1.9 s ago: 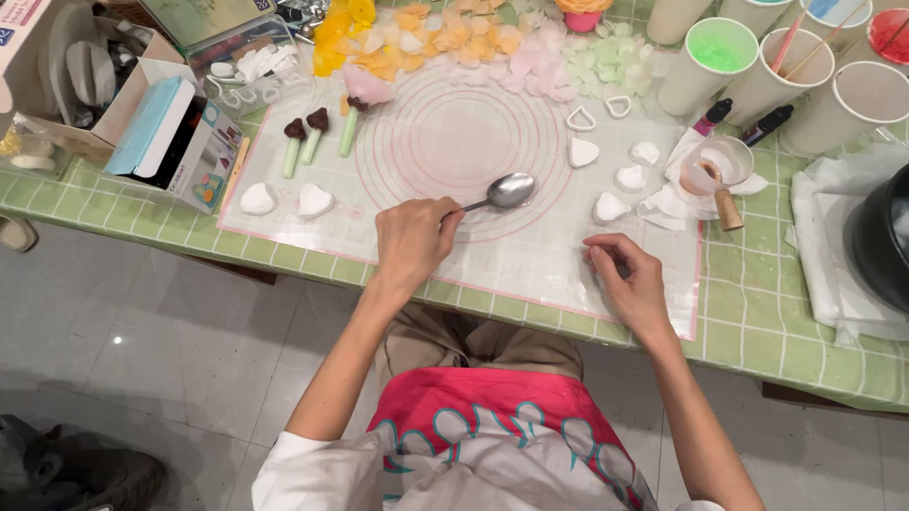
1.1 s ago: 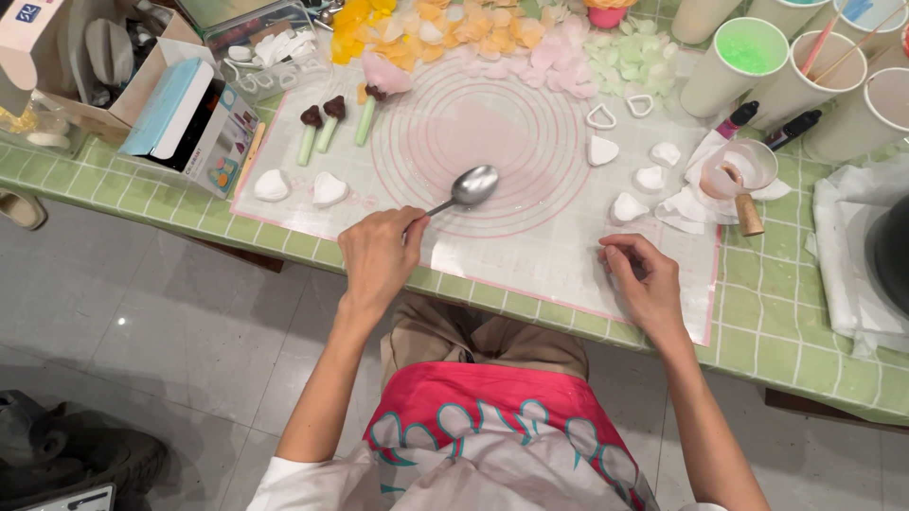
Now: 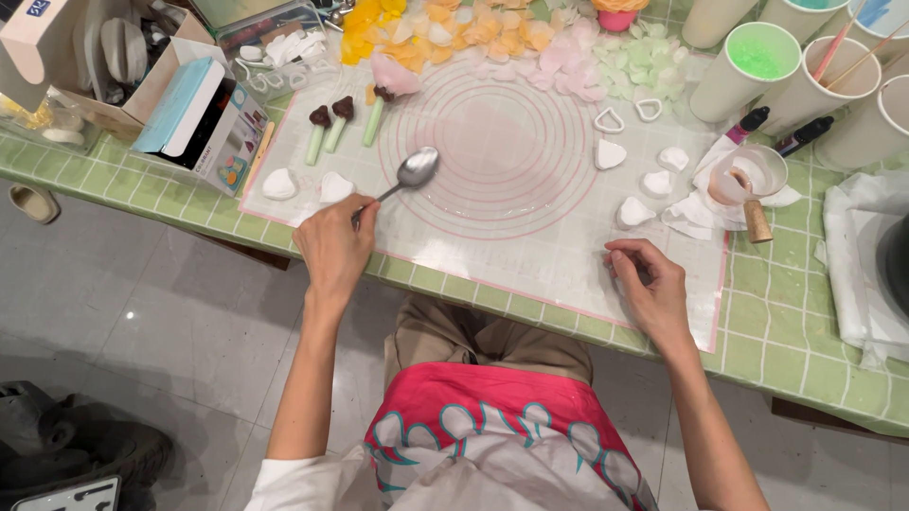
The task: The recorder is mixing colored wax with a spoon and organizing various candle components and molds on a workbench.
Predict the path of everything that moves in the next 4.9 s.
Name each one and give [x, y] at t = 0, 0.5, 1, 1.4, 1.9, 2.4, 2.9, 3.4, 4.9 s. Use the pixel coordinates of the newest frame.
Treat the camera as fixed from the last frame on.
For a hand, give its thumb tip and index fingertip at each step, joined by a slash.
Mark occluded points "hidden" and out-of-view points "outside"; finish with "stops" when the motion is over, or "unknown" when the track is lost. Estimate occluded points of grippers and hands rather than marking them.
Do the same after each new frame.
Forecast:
metal spoon: [402, 182] [419, 138] [441, 134] [403, 134] [403, 137] [396, 138] [395, 128] [390, 131] [734, 185]
small glass cup with wooden handle: [747, 179] [747, 179] [747, 179] [747, 179] [747, 179] [747, 179] [747, 179] [747, 179] [732, 206]
left hand: [374, 206]/[368, 203] [394, 156]/[389, 155] [418, 147]/[413, 148] [381, 151]/[374, 150] [381, 149]/[375, 147] [361, 154]/[357, 159] [364, 149]/[356, 152] [352, 152]/[350, 160] [685, 157]/[694, 162]
right hand: [615, 256]/[609, 248] [614, 257]/[609, 248] [614, 257]/[608, 248] [614, 256]/[608, 248] [615, 254]/[608, 246] [614, 253]/[608, 245] [614, 252]/[606, 244] [693, 251]/[697, 237] [763, 234]/[770, 222]

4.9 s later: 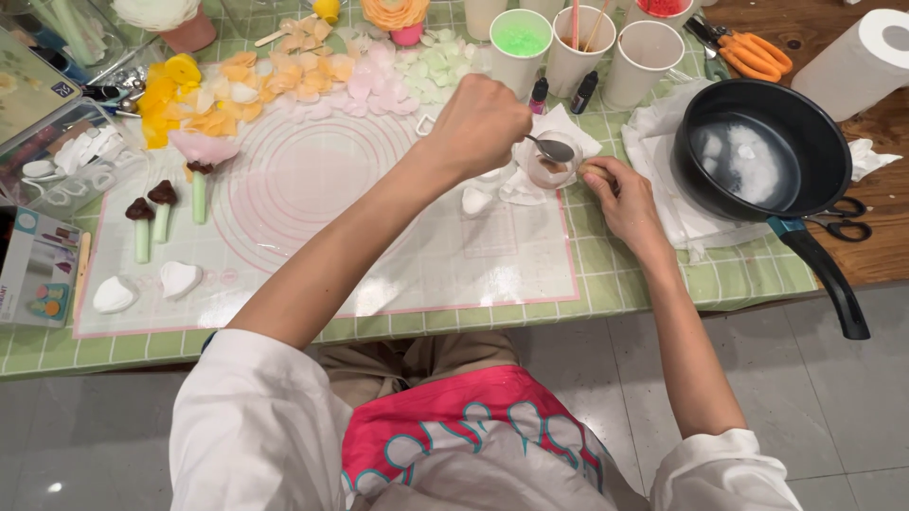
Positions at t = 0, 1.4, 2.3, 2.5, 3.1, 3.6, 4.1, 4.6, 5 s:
metal spoon: [541, 145] [535, 150] [511, 145] [533, 138] [539, 148] [534, 144] [532, 145] [530, 146] [524, 147]
left hand: [495, 134]/[503, 135] [490, 149]/[499, 149] [456, 144]/[491, 144] [480, 128]/[501, 126] [494, 142]/[522, 140] [491, 147]/[496, 151] [488, 150]/[489, 157] [483, 152]/[483, 160] [479, 153]/[480, 157]

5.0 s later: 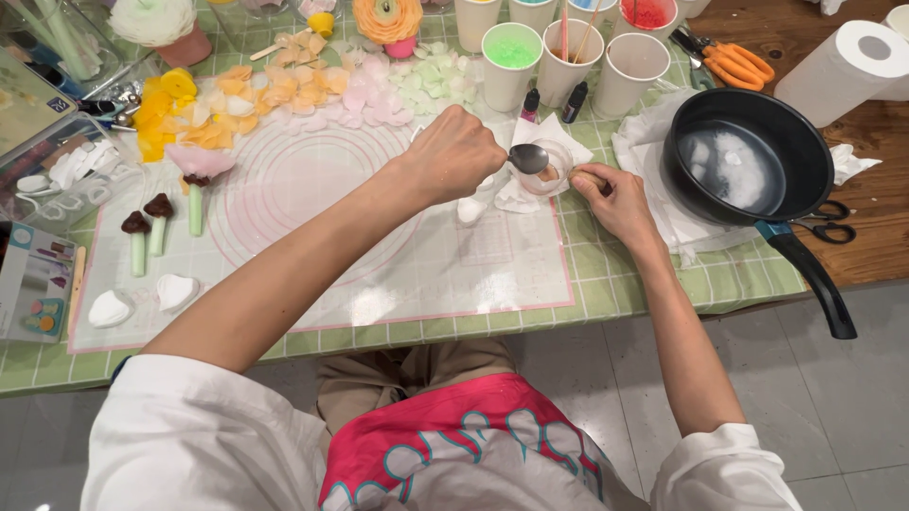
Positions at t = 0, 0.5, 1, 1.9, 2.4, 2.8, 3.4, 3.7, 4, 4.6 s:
metal spoon: [513, 156] [508, 157] [503, 160] [496, 162] [513, 144] [532, 149] [529, 154] [527, 155] [527, 156] [522, 164]
left hand: [469, 163]/[470, 166] [460, 164]/[462, 169] [456, 165]/[458, 172] [447, 166]/[458, 170] [469, 130]/[493, 128] [517, 133]/[515, 132] [495, 143]/[505, 130] [480, 147]/[507, 145] [494, 140]/[488, 146] [496, 147]/[484, 153]

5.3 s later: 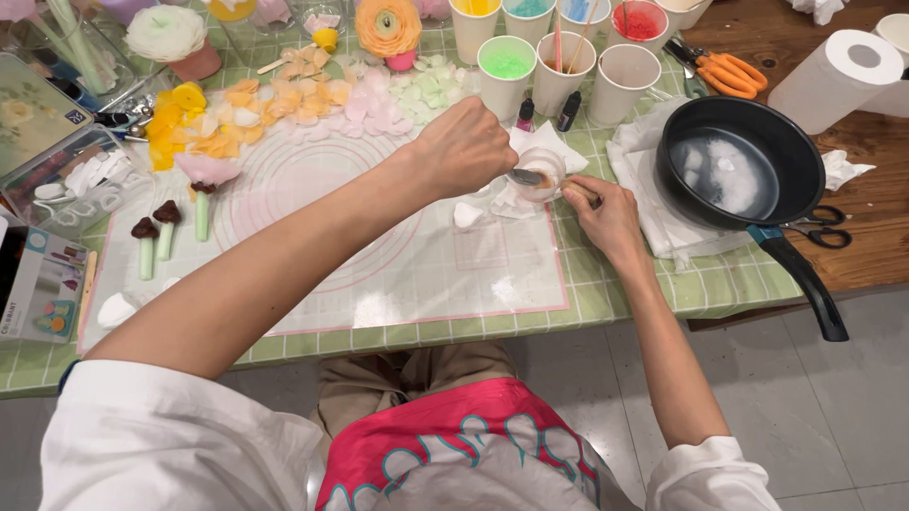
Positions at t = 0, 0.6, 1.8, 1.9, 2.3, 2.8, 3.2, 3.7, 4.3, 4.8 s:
metal spoon: [516, 175] [510, 164] [531, 160] [526, 152] [531, 163] [537, 168] [534, 171] [532, 167] stops
left hand: [481, 157]/[473, 164] [454, 145]/[490, 149] [502, 159]/[502, 144] [494, 150]/[496, 143] [509, 178]/[505, 180] [517, 180]/[507, 182] [505, 182]/[497, 185] [497, 158]/[490, 167] [496, 178]/[505, 170] [485, 169]/[492, 169]
right hand: [565, 191]/[572, 178] [563, 195]/[569, 184] [547, 201]/[559, 189] [546, 199]/[559, 185] [547, 195]/[558, 183] [550, 195]/[558, 185] [550, 195]/[554, 186] [548, 196]/[554, 185] [549, 196]/[555, 184] [548, 193]/[553, 193]

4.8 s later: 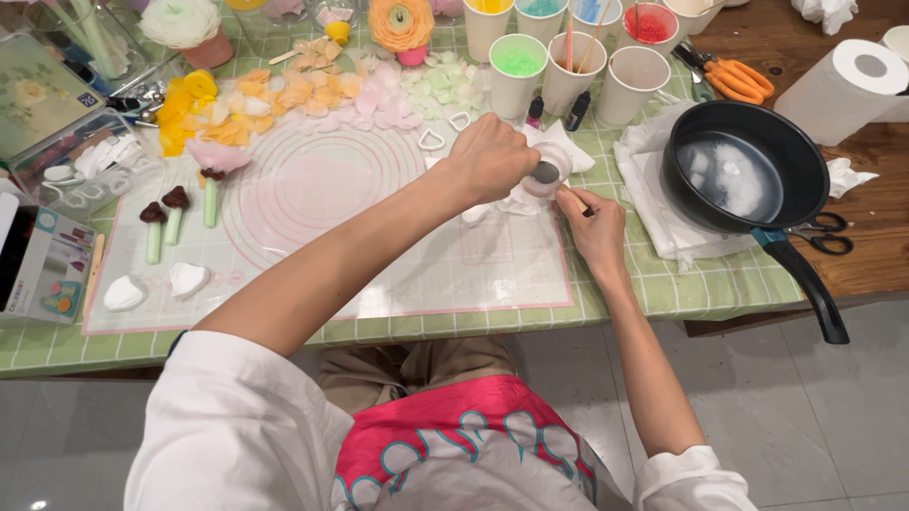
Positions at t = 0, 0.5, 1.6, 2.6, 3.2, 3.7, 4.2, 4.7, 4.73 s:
metal spoon: [540, 169] [530, 173] [508, 173] [521, 142] [527, 153] [532, 162] [535, 164] [543, 171] [544, 171]
left hand: [499, 167]/[507, 168] [492, 171]/[497, 173] [467, 171]/[491, 169] [485, 145]/[507, 135] [516, 134]/[514, 136] [522, 146]/[526, 132] [514, 154]/[519, 141] [512, 164]/[508, 170] [510, 164]/[508, 169]

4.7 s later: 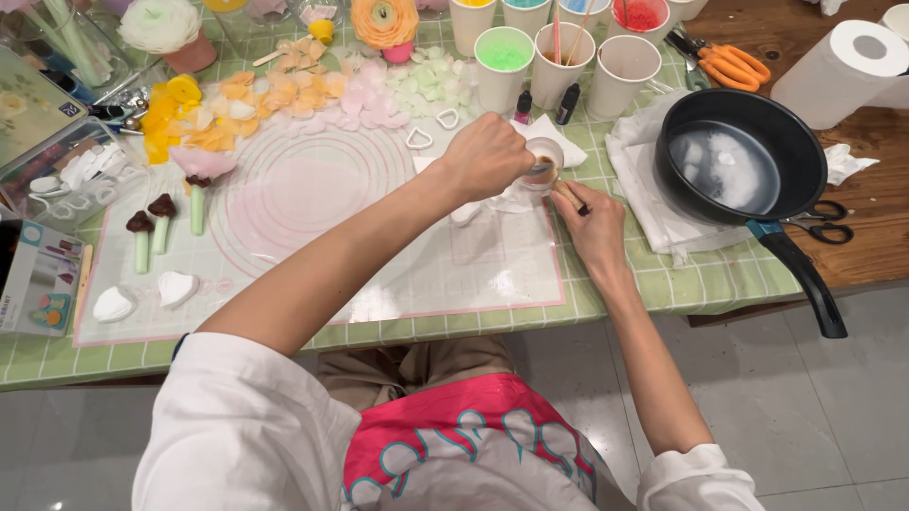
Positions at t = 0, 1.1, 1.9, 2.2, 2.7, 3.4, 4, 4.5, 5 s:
metal spoon: [537, 168] hidden [509, 167] [512, 125] [502, 134] [525, 138] [536, 147] [526, 138] [525, 141]
left hand: [503, 161]/[501, 166] [500, 163]/[504, 165] [475, 149]/[478, 153] [465, 123]/[497, 120] [451, 138]/[485, 130] [497, 112]/[500, 108] [513, 130]/[512, 131] [499, 117]/[495, 125] [491, 121]/[494, 125]

